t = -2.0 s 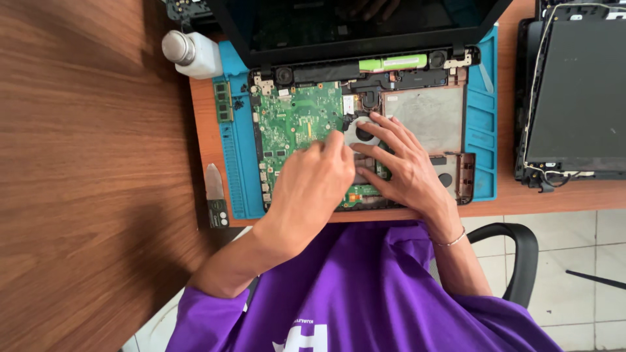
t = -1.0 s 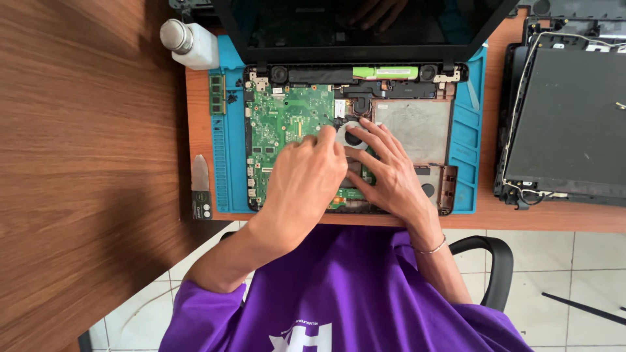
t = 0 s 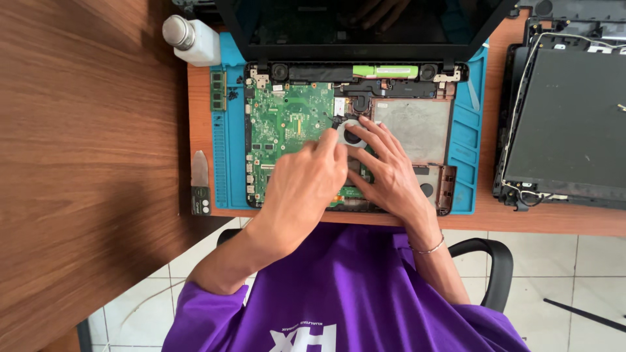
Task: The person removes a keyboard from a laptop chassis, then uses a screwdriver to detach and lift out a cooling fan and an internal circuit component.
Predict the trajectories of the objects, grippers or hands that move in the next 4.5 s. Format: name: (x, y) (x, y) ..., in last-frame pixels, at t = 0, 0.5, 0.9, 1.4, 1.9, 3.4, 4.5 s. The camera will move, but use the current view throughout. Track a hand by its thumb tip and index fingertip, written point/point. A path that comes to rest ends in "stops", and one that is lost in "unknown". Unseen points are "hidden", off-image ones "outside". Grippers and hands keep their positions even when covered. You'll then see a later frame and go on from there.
green-handled screwdriver: hidden hidden hidden hidden (315, 161) (337, 165) (282, 154)
left hand: (322, 158)/(325, 151) (322, 164)/(322, 150) (319, 163)/(319, 153) (315, 166)/(319, 154) (320, 164)/(302, 166) (345, 171)/(340, 164) (288, 156)/(286, 152)
right hand: (345, 171)/(343, 147) (344, 171)/(343, 148) (344, 172)/(343, 149) (347, 172)/(341, 156) (346, 172)/(341, 155) (349, 175)/(351, 166) (350, 170)/(349, 156)

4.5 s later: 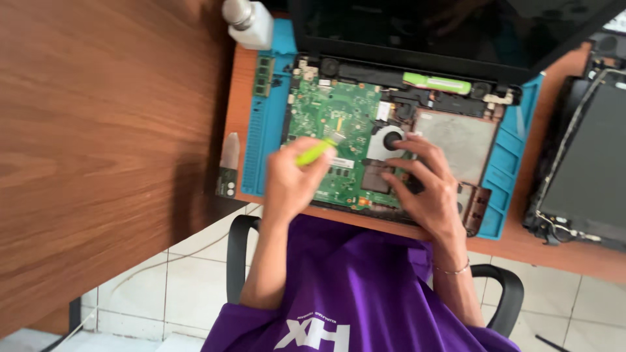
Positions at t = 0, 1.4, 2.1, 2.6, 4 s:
green-handled screwdriver: (323, 148) (255, 120) (232, 121) (227, 179) (264, 152)
left hand: (329, 150)/(326, 147) (248, 124)/(254, 104) (230, 126)/(234, 113) (234, 175)/(225, 153) (268, 156)/(267, 146)
right hand: (387, 175)/(389, 161) (394, 163)/(393, 153) (395, 164)/(395, 154) (393, 165)/(392, 155) (397, 176)/(404, 155)

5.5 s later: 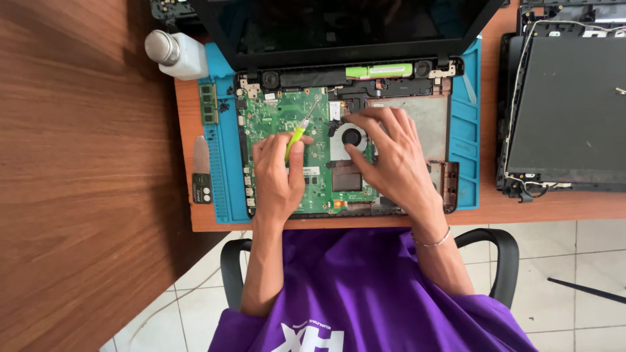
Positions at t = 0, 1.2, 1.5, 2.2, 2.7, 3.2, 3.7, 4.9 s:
green-handled screwdriver: (299, 131) (291, 121) (292, 123) (301, 121) (326, 107) (332, 112) (331, 108) hidden
left hand: (300, 142)/(305, 142) (290, 131)/(298, 132) (291, 130)/(299, 133) (306, 129)/(303, 124) (319, 117)/(318, 114) (324, 118)/(322, 112) (321, 113)/(324, 109) (347, 103)/(350, 95)
right hand: (350, 148)/(351, 117) (326, 112)/(329, 109) (333, 120)/(331, 117) (366, 140)/(370, 115) (365, 156)/(368, 119) (363, 163)/(369, 118) (362, 161)/(377, 116) (361, 162)/(374, 123)

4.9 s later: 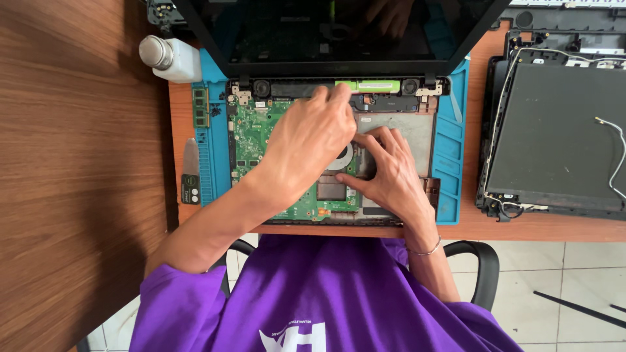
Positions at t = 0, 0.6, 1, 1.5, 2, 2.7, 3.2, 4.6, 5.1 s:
left hand: (326, 119)/(328, 112) (324, 122)/(324, 112) (326, 126)/(327, 114) (318, 128)/(320, 120) (318, 130)/(308, 124) (308, 131)/(310, 125) (321, 126)/(323, 117) (314, 125)/(312, 122) (310, 129)/(310, 124)

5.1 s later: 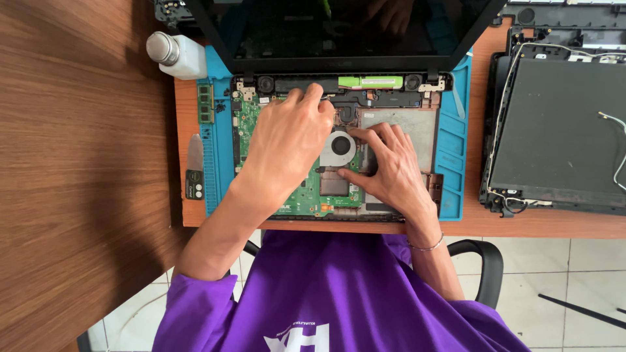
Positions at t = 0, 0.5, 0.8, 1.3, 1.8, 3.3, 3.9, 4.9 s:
green-handled screwdriver: hidden hidden hidden hidden hidden (191, 190) hidden (203, 181)
left hand: (310, 122)/(310, 118) (317, 121)/(314, 121) (319, 119)/(318, 114) (317, 121)/(314, 117) (302, 130)/(307, 119) (192, 196)/(184, 194) (206, 198)/(196, 165) (213, 175)/(201, 159)
right hand: (341, 174)/(351, 131) (339, 167)/(353, 131) (339, 168)/(353, 131) (339, 166)/(349, 128) (341, 166)/(344, 130) (327, 167)/(321, 135) (323, 159)/(319, 135) (324, 156)/(319, 134)

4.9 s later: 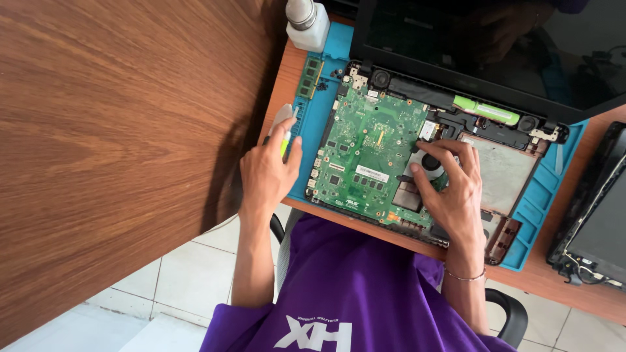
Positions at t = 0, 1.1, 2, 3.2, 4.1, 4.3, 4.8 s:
green-handled screwdriver: (286, 141) (284, 110) (289, 112) (376, 152) (346, 153) (370, 145) (370, 145)
silver and black cooling fan: (426, 164) (426, 164) (426, 164) (431, 172) (432, 177) stops
left hand: (298, 139)/(292, 119) (293, 107)/(288, 108) (297, 113)/(292, 107) (345, 148)/(348, 141) (318, 154)/(312, 141) (335, 149)/(333, 140) (406, 183)/(409, 171)
right hand: (414, 166)/(422, 144) (416, 165)/(423, 143) (416, 166)/(424, 143) (423, 191)/(456, 163) (479, 184)/(470, 162) (472, 184)/(471, 162) (443, 193)/(468, 165)

